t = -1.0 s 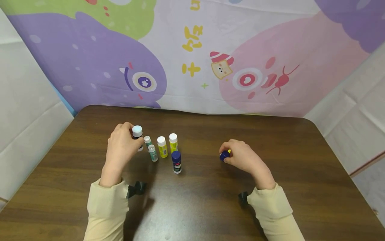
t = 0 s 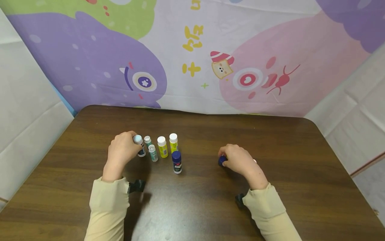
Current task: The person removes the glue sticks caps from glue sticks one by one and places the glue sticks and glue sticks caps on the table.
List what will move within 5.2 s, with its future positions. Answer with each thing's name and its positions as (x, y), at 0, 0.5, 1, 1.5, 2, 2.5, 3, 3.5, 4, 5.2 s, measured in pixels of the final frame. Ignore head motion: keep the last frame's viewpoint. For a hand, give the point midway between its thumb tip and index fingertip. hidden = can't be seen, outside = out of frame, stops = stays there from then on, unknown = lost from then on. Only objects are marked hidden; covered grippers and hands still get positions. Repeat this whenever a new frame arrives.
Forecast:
dark blue glue stick: (177, 165) (177, 165) (177, 165) (177, 165) (177, 165) (177, 165) (177, 165) (177, 165) (178, 168) (184, 149)
dark blue glue stick cap: (176, 156) (176, 156) (176, 156) (176, 156) (176, 156) (176, 156) (176, 156) (176, 156) (177, 160) (195, 146)
left hand: (139, 141) (138, 145) (137, 144) (138, 140) (137, 137) (139, 132) (150, 130) (159, 135) (164, 140) (185, 150)
right hand: (218, 158) (218, 157) (218, 157) (217, 157) (218, 155) (203, 151) (182, 157) (176, 159) (175, 157) (190, 145)

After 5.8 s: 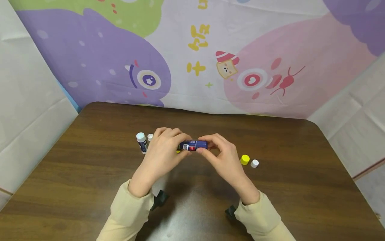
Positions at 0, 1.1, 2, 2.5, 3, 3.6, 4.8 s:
dark blue glue stick: (188, 146) (188, 144) (173, 135) (152, 132) (146, 137) (145, 149) (147, 154)
dark blue glue stick cap: (202, 145) (204, 144) (213, 140) (224, 136) (239, 141) (242, 158) (245, 170)
left hand: (189, 146) (189, 145) (173, 136) (153, 133) (146, 138) (141, 148) (147, 150)
right hand: (196, 144) (198, 144) (207, 139) (217, 137) (231, 140) (238, 155) (242, 165)

